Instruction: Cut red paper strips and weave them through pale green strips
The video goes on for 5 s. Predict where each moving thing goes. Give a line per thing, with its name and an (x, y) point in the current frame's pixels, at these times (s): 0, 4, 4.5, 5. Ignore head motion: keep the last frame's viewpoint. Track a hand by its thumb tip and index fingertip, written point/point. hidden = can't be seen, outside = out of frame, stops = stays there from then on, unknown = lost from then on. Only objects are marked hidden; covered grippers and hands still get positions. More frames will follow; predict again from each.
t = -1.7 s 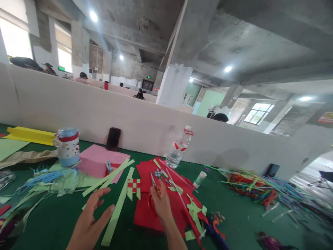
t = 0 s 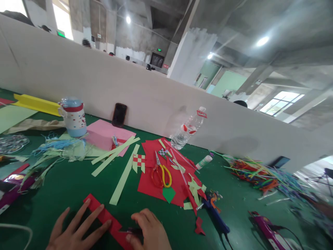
long folded red paper strip: (110, 223) (107, 215) (106, 183) (99, 192)
slim dark pink craft knife: (133, 231) (175, 202) (124, 221) (136, 222)
left hand: (89, 245)/(105, 224) (104, 201)/(102, 196) (114, 197)/(111, 198) (92, 183)/(91, 186)
right hand: (132, 240)/(130, 219) (165, 194)/(156, 191) (106, 222)/(113, 231) (122, 224)/(125, 229)

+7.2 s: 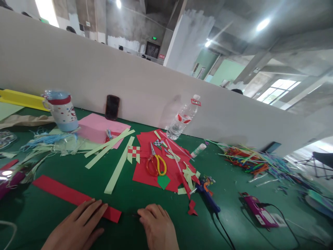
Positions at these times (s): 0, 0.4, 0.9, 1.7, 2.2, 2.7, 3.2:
slim dark pink craft knife: (139, 216) (140, 214) (135, 219) (131, 214) (128, 213) stops
left hand: (98, 226)/(109, 209) (96, 235)/(107, 211) (95, 239)/(104, 210) (94, 248)/(106, 219) (93, 242)/(109, 219) (104, 244)/(115, 218) (111, 240)/(118, 218)
right hand: (144, 215)/(139, 213) (147, 215)/(140, 216) (140, 223)/(134, 216) (137, 214)/(133, 213) (134, 211)/(131, 213) (135, 212)/(132, 212) (135, 207)/(132, 209)

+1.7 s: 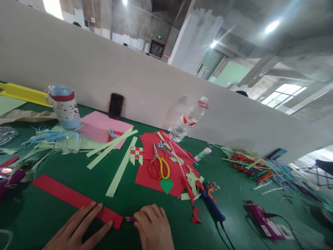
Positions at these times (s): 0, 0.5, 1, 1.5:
left hand: outside/(107, 224) (92, 247)/(109, 224) outside/(116, 224) (111, 247)/(120, 224)
right hand: (138, 220)/(135, 219) (136, 217)/(133, 219) (137, 218)/(134, 218) (137, 212)/(134, 215)

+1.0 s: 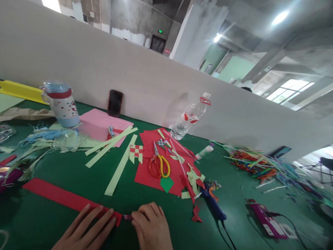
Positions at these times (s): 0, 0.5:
left hand: (103, 249)/(115, 223) (110, 246)/(119, 223)

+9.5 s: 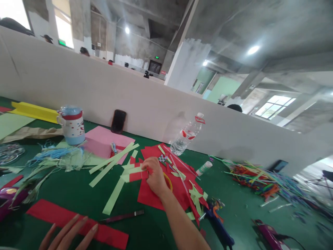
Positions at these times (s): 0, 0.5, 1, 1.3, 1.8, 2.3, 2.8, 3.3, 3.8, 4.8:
red and pale green woven paper piece: (134, 172) (140, 166) (141, 171) (141, 171) (141, 171) (141, 171) (141, 172) (128, 160) stops
long folded red paper strip: (77, 223) (77, 223) (77, 223) (77, 223) (77, 223) (77, 223) (77, 223) (77, 223) (81, 224) (119, 205)
slim dark pink craft knife: (123, 217) (123, 217) (123, 217) (123, 217) (116, 220) (131, 200) stops
right hand: (145, 169)/(140, 169) (147, 164)/(147, 157) (140, 224)/(134, 211) (123, 243)/(118, 230) (128, 218)/(127, 203) (145, 178)/(145, 173) (141, 165)/(142, 161) (135, 151)/(132, 145) (115, 242)/(114, 225) (125, 204)/(129, 203)

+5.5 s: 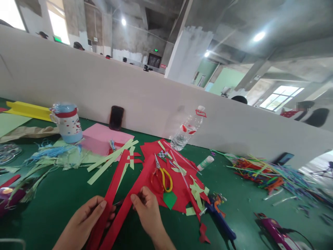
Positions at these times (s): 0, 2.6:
long folded red paper strip: (108, 200) (123, 196)
narrow red paper strip: (130, 199) (136, 174)
left hand: (108, 199)/(107, 211) (116, 204)/(115, 195)
right hand: (131, 193)/(132, 198) (123, 202)/(124, 197)

